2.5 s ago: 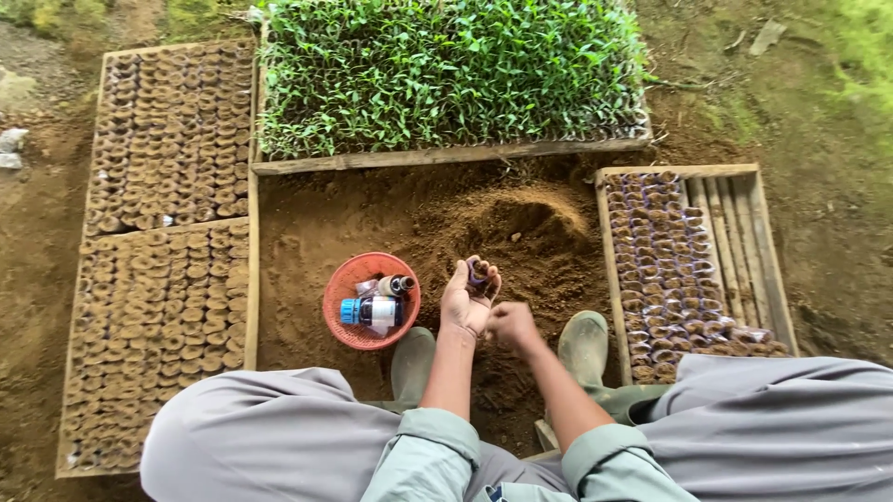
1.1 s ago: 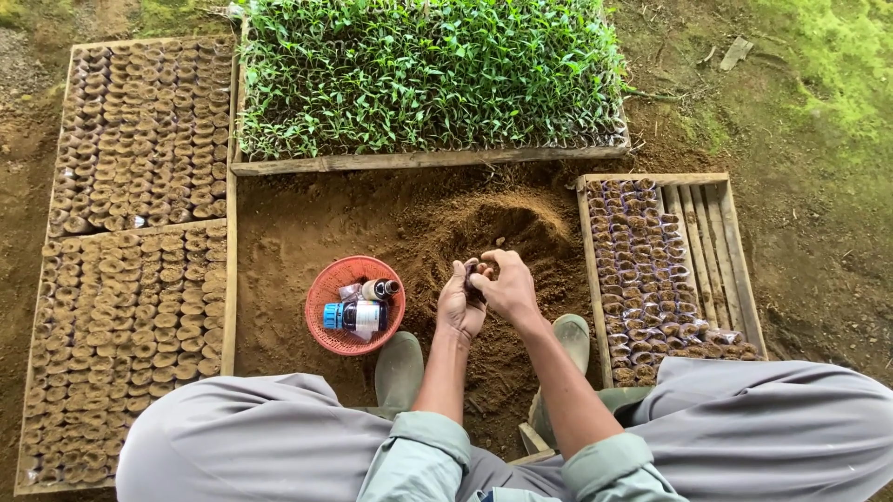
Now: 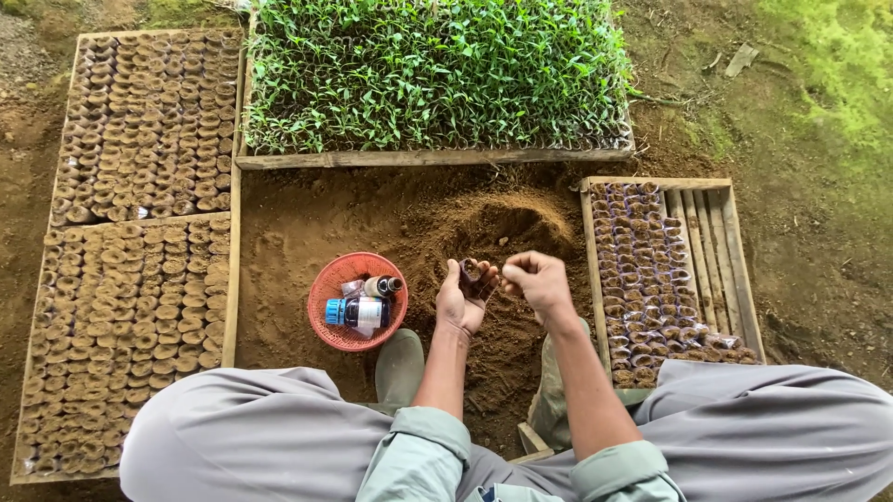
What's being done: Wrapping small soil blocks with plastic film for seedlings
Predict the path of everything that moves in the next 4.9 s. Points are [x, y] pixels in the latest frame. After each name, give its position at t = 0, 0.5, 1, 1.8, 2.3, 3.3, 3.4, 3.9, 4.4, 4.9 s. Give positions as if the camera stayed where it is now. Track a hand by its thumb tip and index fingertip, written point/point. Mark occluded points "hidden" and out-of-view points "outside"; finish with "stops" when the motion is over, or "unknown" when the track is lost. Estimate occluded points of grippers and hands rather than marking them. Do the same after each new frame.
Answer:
small plastic soil sleeve: [472, 275] [477, 277] [481, 283] [490, 283] [490, 281] [494, 284] [504, 275] [528, 275] [550, 289] [568, 284]
left hand: [445, 258]/[470, 259] [452, 260]/[472, 266] [456, 256]/[478, 261] [476, 268]/[480, 254] [482, 268]/[486, 250] [488, 266]/[493, 246] [491, 262]/[496, 243] [506, 246]/[531, 241] [546, 269]/[543, 248] [563, 277]/[561, 248]
right hand: [503, 268]/[505, 263] [490, 260]/[489, 254] [493, 267]/[500, 263] [508, 266]/[507, 266] [486, 266]/[494, 258] [493, 265]/[500, 259] [509, 259]/[515, 256] [544, 271]/[543, 273] [573, 285]/[563, 284] [592, 279]/[579, 273]

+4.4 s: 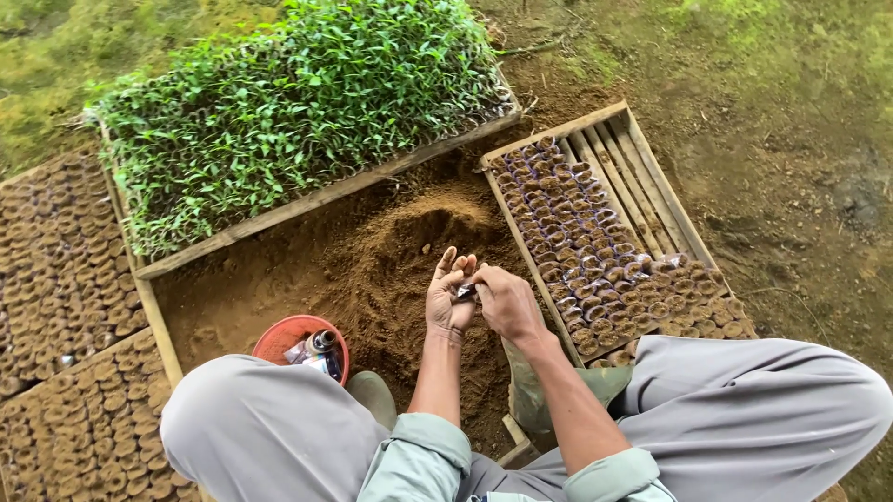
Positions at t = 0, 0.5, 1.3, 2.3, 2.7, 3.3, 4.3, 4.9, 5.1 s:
small plastic soil sleeve: [466, 291] [483, 279] [556, 193] [566, 159] [567, 160] hidden hidden hidden hidden
dark bottle with blue cap: [318, 367] [318, 367] [318, 367] [318, 367] [318, 367] [318, 367] [318, 367] [290, 402] [276, 404]
left hand: [460, 271]/[451, 250] [481, 270]/[471, 242] [543, 195]/[535, 185] [537, 170]/[559, 148] [538, 169]/[558, 155] [479, 202]/[481, 193] [371, 358]/[373, 353] [280, 450]/[275, 445] [272, 445]/[263, 444]
right hand: [481, 283]/[472, 285] [499, 269]/[485, 268] [572, 187]/[563, 183] [573, 163]/[559, 154] [571, 159]/[556, 160] [504, 137]/[501, 135] [383, 340]/[384, 339] [300, 411]/[284, 392] [284, 420]/[280, 391]

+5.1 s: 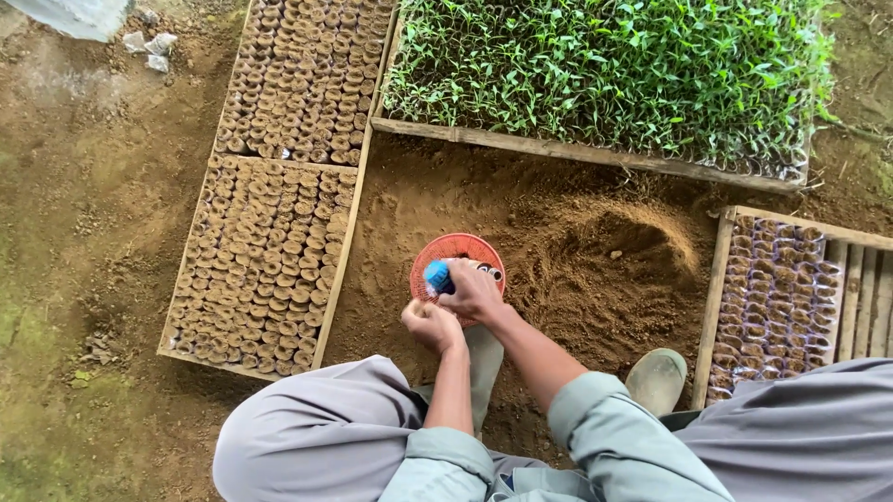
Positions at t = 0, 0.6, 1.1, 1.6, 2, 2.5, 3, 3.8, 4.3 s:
small plastic soil sleeve: hidden hidden hidden [533, 286] [604, 281] [618, 303] [618, 299] [630, 294] [612, 298]
dark bottle with blue cap: [444, 279] [450, 260] [448, 269] [455, 279] [471, 285] stops
left hand: [426, 307]/[418, 300] [462, 271]/[439, 241] [461, 276]/[437, 250] [462, 290]/[445, 261] [568, 271]/[562, 268] [612, 293]/[608, 297] [610, 290]/[608, 292] [623, 308]/[623, 295] [603, 303]/[599, 312]
right hand: [444, 296]/[450, 271] [465, 273]/[462, 250] [477, 302]/[475, 304] [529, 295]/[529, 290] [613, 285]/[604, 279] [628, 310]/[630, 302] [631, 310]/[629, 302] [624, 306]/[624, 305] [615, 311]/[612, 311]

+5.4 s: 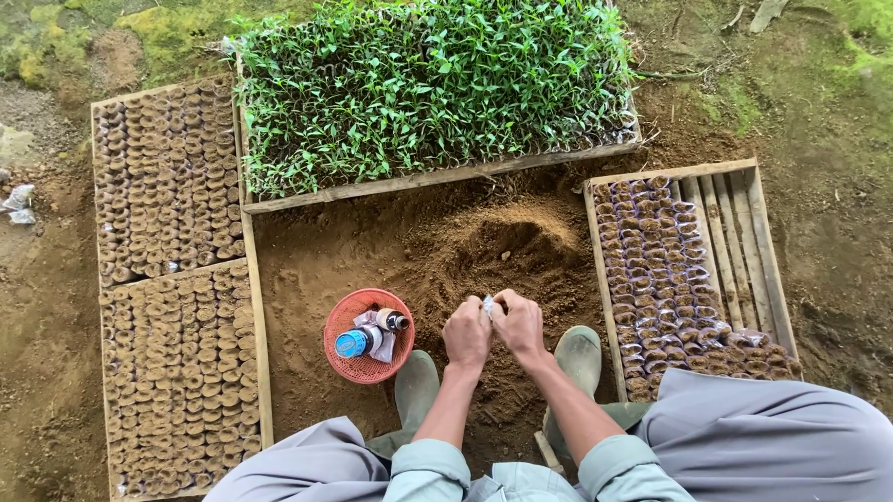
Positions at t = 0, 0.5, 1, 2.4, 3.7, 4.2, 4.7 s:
small plastic soil sleeve: [488, 304] [469, 292] [469, 293] [476, 287] [482, 281] [479, 281] [474, 296]
left hand: [482, 309]/[483, 313] [464, 294]/[467, 299] [462, 297]/[465, 300] [470, 291]/[471, 293] [476, 284]/[478, 288] [465, 281]/[471, 284] [460, 287]/[464, 280]
right hand: [494, 306]/[492, 305] [506, 266]/[510, 264] [508, 262]/[510, 260] [492, 263]/[521, 254] [489, 284]/[484, 276] [489, 284]/[486, 280] [488, 287]/[490, 285]

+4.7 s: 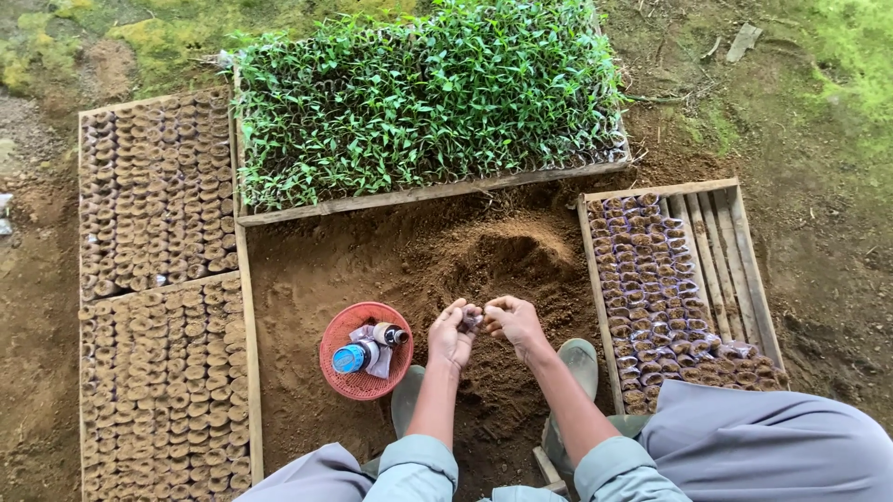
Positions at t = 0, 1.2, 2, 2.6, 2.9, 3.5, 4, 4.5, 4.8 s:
small plastic soil sleeve: [470, 317] [456, 314] [467, 305] [468, 306] [469, 305] [473, 313] [477, 327] [487, 334] [490, 321]
left hand: [455, 307]/[460, 300] [442, 308]/[448, 293] [452, 297]/[457, 287] [453, 296]/[456, 286] [455, 296]/[459, 286] [463, 300]/[467, 292] [468, 307]/[469, 301] [478, 314]/[484, 310] [477, 313]/[483, 307]
right hand: [486, 308]/[487, 306] [471, 309]/[480, 295] [487, 297]/[481, 297] [486, 301]/[480, 300] [483, 298]/[476, 294] [484, 309]/[479, 306] [479, 323]/[476, 318] [500, 333]/[495, 330] [508, 321]/[510, 327]

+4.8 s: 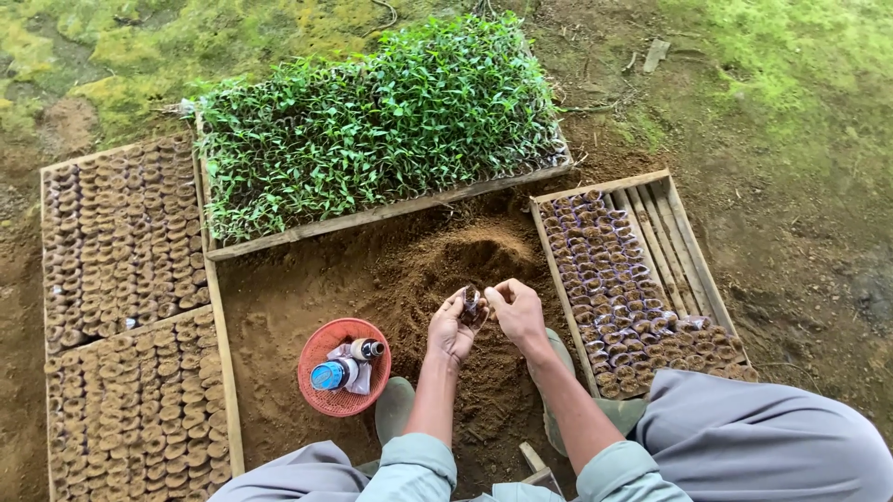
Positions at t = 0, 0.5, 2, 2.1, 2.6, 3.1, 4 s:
small plastic soil sleeve: [470, 301] [470, 302] [446, 291] [447, 290] stops
left hand: [458, 295]/[462, 290] [459, 293]/[466, 285] [431, 281]/[434, 270] [432, 282]/[435, 271] [430, 279]/[434, 269] [435, 276]/[438, 267] [439, 279]/[443, 271]
right hand: [487, 291]/[489, 297] [480, 298]/[480, 296] [467, 313]/[471, 305] [463, 303]/[472, 309] [458, 319]/[460, 314] [456, 265]/[450, 259] [455, 289]/[450, 283]

